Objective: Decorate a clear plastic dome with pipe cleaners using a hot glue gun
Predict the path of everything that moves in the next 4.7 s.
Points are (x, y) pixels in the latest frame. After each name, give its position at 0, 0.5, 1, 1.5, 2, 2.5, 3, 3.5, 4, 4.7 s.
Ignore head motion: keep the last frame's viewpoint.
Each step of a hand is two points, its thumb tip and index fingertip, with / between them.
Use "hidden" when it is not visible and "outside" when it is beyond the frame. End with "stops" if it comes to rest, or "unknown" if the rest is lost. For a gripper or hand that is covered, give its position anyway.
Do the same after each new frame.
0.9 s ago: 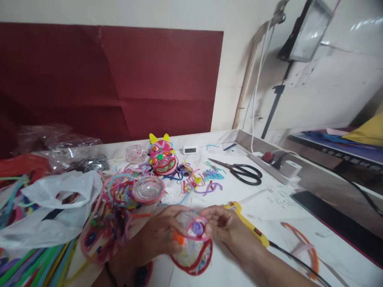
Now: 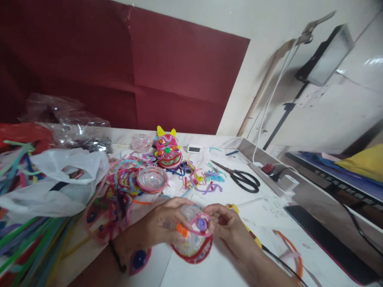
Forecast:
clear plastic dome with red trim and purple eye: (193, 235) (193, 238) (195, 237) (195, 238) (195, 237) (196, 238) (196, 238) (199, 238) (200, 231) (201, 232)
left hand: (186, 244)/(192, 232) (187, 247)/(192, 233) (187, 247)/(193, 233) (188, 246)/(193, 232) (187, 246)/(192, 226) (188, 244)/(190, 231) (186, 244)/(189, 231) (186, 240)/(189, 228) (181, 236)/(185, 222) (182, 237)/(189, 223)
right hand: (208, 226)/(205, 214) (209, 227)/(206, 214) (209, 225)/(207, 213) (210, 225)/(206, 213) (210, 227)/(206, 213) (210, 226)/(205, 212) (212, 227)/(207, 213) (215, 225)/(209, 214) (216, 225)/(209, 213) (213, 224)/(208, 212)

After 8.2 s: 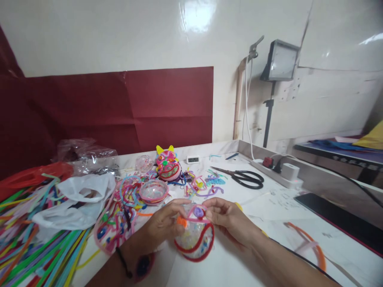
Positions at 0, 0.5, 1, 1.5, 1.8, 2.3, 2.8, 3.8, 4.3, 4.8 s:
left hand: (182, 227)/(186, 219) (183, 228)/(186, 221) (183, 230)/(185, 221) (183, 229)/(186, 220) (183, 230)/(186, 219) (182, 234)/(185, 222) (183, 218)/(187, 221) (189, 220)/(188, 206) (188, 221)/(188, 194) (186, 218)/(189, 197)

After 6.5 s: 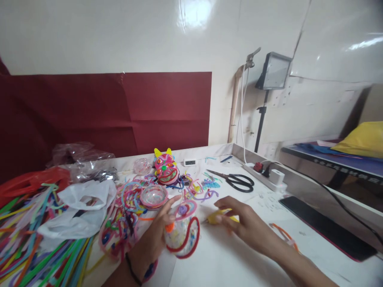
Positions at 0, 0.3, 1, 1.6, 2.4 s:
yellow hot glue gun: (220, 218) (225, 217) (229, 212) (247, 214) (234, 221)
left hand: (174, 216)/(178, 196) (173, 213)/(178, 196) (169, 210)/(173, 192) (168, 212)/(174, 192) (172, 215)/(178, 194)
right hand: (216, 214)/(213, 208) (256, 237)/(240, 222) (239, 220)/(241, 228) (241, 230)/(238, 231) (233, 234)/(231, 240)

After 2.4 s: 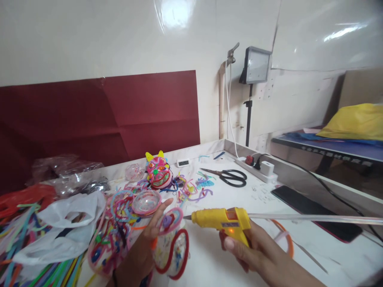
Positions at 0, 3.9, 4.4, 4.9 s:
yellow hot glue gun: (224, 222) hidden hidden (233, 235)

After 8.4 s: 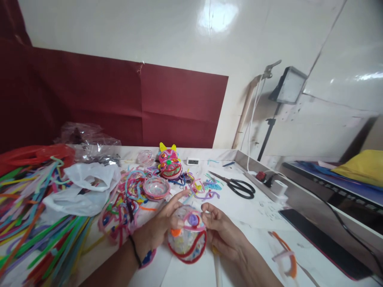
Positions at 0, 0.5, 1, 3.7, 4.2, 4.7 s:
clear plastic dome with red trim and purple eye: (187, 235) (188, 234) (190, 233) (182, 215) (184, 217) (187, 223)
left hand: (181, 225)/(188, 193) (185, 231)/(190, 192) (186, 231)/(190, 191) (179, 214)/(185, 197) (185, 229)/(185, 197) (186, 236)/(188, 196)

